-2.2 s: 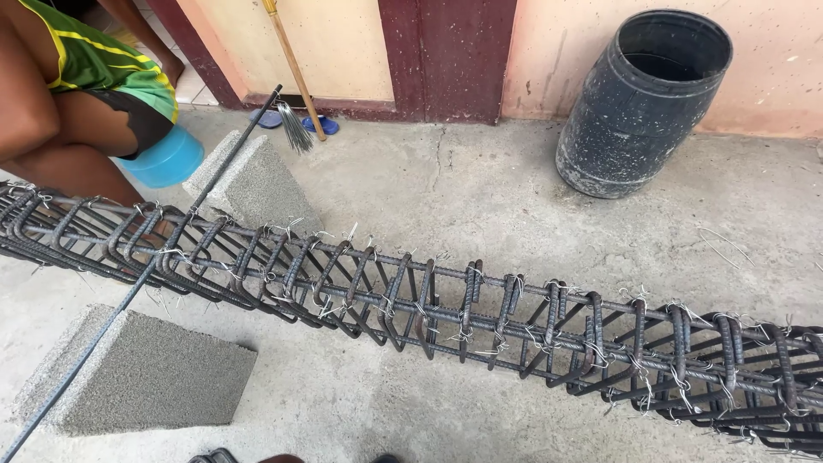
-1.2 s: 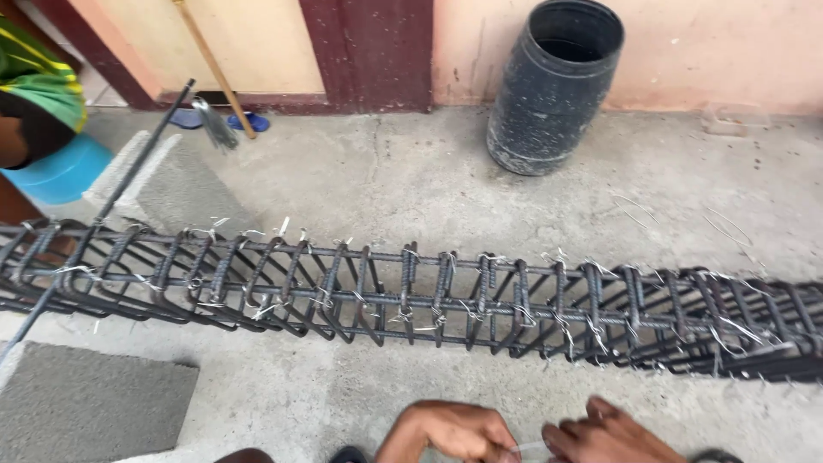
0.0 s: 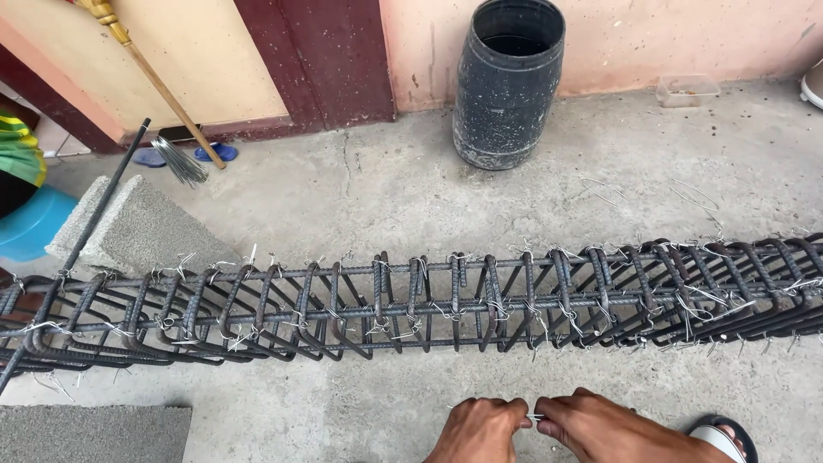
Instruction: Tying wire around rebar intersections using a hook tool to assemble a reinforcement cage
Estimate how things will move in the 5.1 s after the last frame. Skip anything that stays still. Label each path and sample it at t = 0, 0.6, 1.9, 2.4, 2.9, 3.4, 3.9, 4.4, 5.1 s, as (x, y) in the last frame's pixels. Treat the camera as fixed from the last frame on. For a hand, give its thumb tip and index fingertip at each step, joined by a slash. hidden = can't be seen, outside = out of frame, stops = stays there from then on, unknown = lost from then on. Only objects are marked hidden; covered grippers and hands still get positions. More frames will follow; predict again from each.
folded piece of silver tie wire: (534, 417) (527, 417) (501, 376) (478, 365) (509, 378) (521, 372) (533, 381) (529, 351) (556, 380)
left hand: (507, 425)/(516, 423) (516, 425)/(503, 432) (487, 355)/(519, 382) (466, 341)/(494, 355) (509, 348)/(522, 349) (505, 336)/(527, 355) (514, 337)/(528, 366) (499, 315)/(517, 324) (514, 347)/(524, 333)
right hand: (543, 433)/(553, 435) (531, 431)/(550, 428) (560, 396)/(549, 375) (503, 419)/(500, 432) (526, 425)/(512, 429) (538, 406)/(523, 411) (552, 420)/(541, 427) (574, 391)/(553, 399) (612, 420)/(597, 411)

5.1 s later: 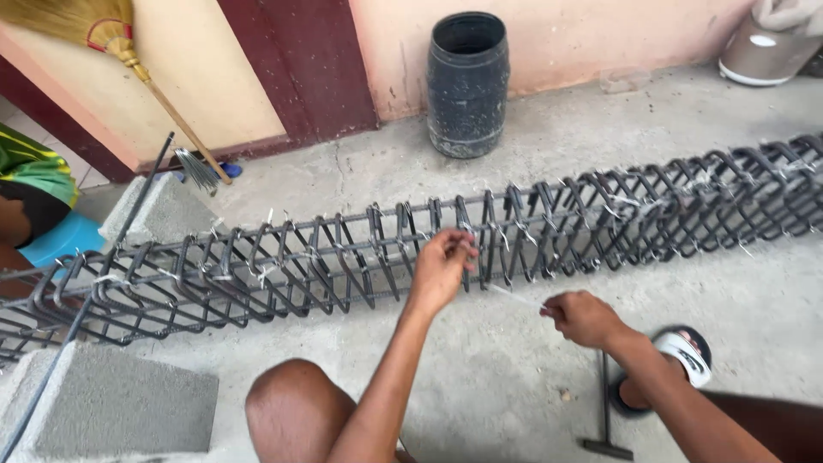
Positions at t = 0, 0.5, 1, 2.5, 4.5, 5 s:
metal rebar hook tool with T-handle: (606, 396) (606, 396) (606, 396) (606, 396) (508, 358) (508, 299)
folded piece of silver tie wire: (513, 296) (542, 338) (515, 317) (499, 289) (489, 267) (490, 263)
left hand: (466, 248)/(474, 240) (492, 337)/(494, 340) (495, 322)/(479, 289) (504, 287)/(497, 288) (495, 267)/(491, 266) (496, 260)/(490, 262)
right hand: (557, 317)/(547, 316) (556, 353)/(550, 353) (523, 341)/(517, 341) (507, 318)/(500, 310) (520, 396)/(521, 396) (507, 304)/(509, 301)

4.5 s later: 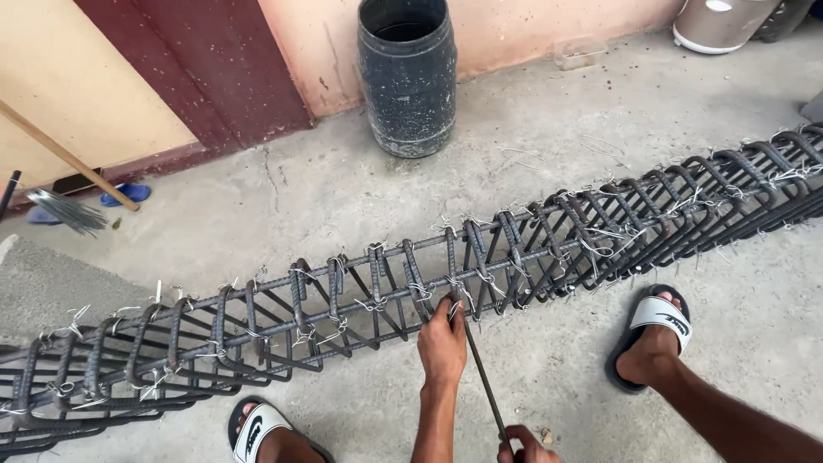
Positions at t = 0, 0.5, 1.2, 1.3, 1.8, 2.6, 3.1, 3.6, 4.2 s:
metal rebar hook tool with T-handle: (486, 383) (478, 323) (471, 319) (471, 320) (472, 284) (461, 275) stops
left hand: (461, 308)/(457, 304) (462, 301)/(455, 300) (458, 302)/(452, 299) (461, 307)/(450, 299) (458, 305)/(455, 302) (451, 329)/(445, 297) stops
right hand: (505, 440)/(506, 438) (480, 344)/(481, 337) (473, 332)/(466, 325) (474, 335)/(466, 322) (479, 315)/(469, 311) (468, 307)/(459, 300) stops

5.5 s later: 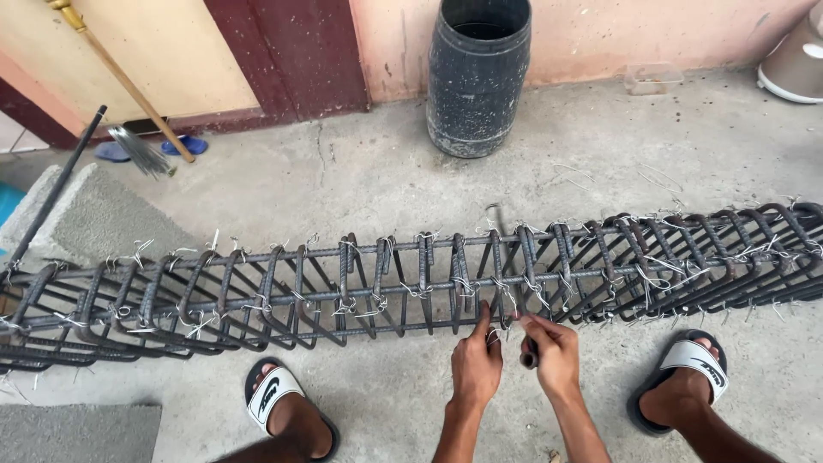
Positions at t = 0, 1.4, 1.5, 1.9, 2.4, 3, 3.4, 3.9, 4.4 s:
metal rebar hook tool with T-handle: (513, 283) (512, 289) (515, 294) (515, 291) (508, 293) (517, 286) (521, 326) (527, 328) (522, 352)
left hand: (490, 343)/(482, 303) (490, 346)/(489, 305) (491, 347)/(488, 309) (491, 350)/(490, 308) (489, 348)/(488, 306) (485, 351)/(485, 309) (472, 375)/(470, 352) (466, 401)/(452, 433) (483, 417)/(475, 449)
right hand: (527, 323)/(517, 317) (522, 328)/(509, 319) (520, 329)/(511, 318) (526, 321)/(514, 316) (516, 320)/(501, 311) (528, 321)/(513, 318) (526, 352)/(510, 342) (527, 352)/(518, 343) (523, 397)/(513, 381)

